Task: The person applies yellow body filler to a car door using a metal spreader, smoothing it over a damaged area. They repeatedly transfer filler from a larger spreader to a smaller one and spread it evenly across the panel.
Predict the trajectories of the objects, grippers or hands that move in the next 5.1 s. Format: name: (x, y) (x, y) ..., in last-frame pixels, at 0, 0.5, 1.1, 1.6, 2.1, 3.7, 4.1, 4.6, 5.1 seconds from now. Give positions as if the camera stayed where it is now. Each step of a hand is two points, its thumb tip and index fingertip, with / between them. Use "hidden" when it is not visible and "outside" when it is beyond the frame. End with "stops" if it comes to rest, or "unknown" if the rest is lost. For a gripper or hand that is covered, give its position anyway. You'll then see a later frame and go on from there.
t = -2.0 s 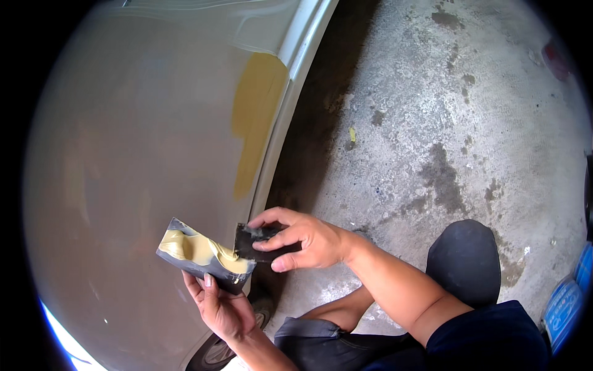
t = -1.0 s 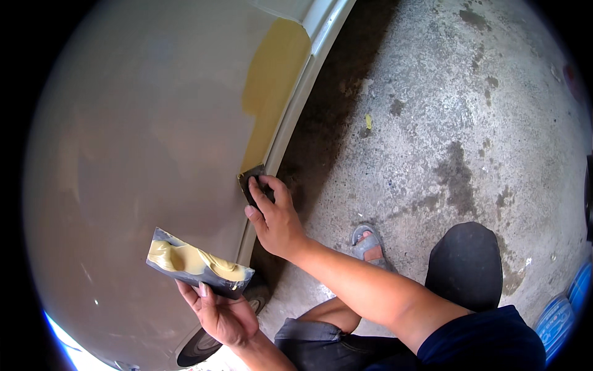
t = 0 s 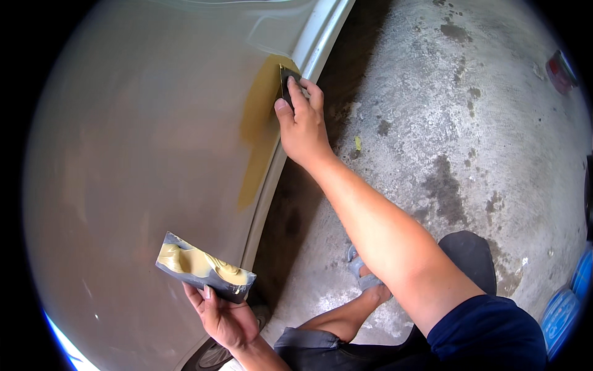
large metal spreader with yellow filler: (204, 268) (205, 272) (208, 263) (207, 263) (207, 268) hidden (212, 263) (215, 261) (223, 260)
small dark metal spreader: (291, 87) (258, 202) (281, 183) (300, 78) (268, 129) (285, 50) (298, 58) (318, 68) (324, 63)
right hand: (280, 107)/(292, 84) (255, 224)/(255, 198) (283, 204)/(281, 173) (286, 94)/(301, 69) (254, 151)/(265, 119) (308, 60)/(285, 47) (319, 67)/(298, 53) (333, 76)/(318, 66) (334, 71)/(325, 58)

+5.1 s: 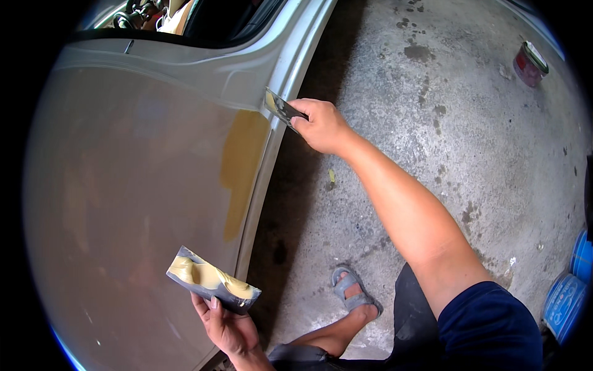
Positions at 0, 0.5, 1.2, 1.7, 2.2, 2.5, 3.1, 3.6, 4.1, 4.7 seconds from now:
large metal spreader with yellow filler: (212, 281) (273, 253) (329, 276) (328, 250) (286, 161) (222, 142) (226, 192) (221, 172) (222, 168) (223, 164)
small dark metal spreader: (285, 111) (343, 281) (417, 263) (380, 229) (342, 67) (340, 75) (291, 129) (277, 121) (271, 124) (289, 121)
left hand: (214, 301)/(194, 278) (268, 279)/(257, 243) (338, 329)/(305, 292) (300, 260)/(296, 209) (275, 185)/(266, 145) (220, 177)/(201, 150) (217, 206)/(197, 181) (224, 180)/(200, 159) (223, 178)/(202, 154) (227, 174)/(205, 164)
right hand: (294, 118)/(286, 106) (323, 258)/(300, 249) (419, 261)/(410, 218) (443, 244)/(381, 254) (391, 139)/(355, 81) (364, 114)/(343, 81) (302, 131)/(292, 132) (283, 129)/(275, 121) (279, 132)/(273, 125) (313, 126)/(282, 123)

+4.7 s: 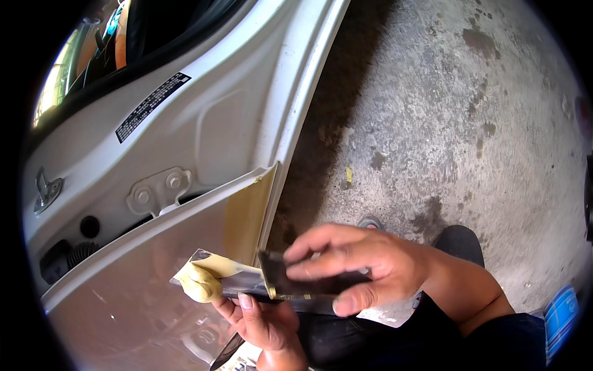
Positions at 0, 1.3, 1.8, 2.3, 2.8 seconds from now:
large metal spreader with yellow filler: (232, 279) hidden (230, 293) (232, 287) (229, 300)
small dark metal spreader: (309, 276) (277, 178) (281, 183) (283, 231) (305, 183)
right hand: (340, 310)/(299, 269) (292, 192)/(285, 173) (293, 197)/(288, 177) (307, 271)/(277, 229) (309, 212)/(303, 180)

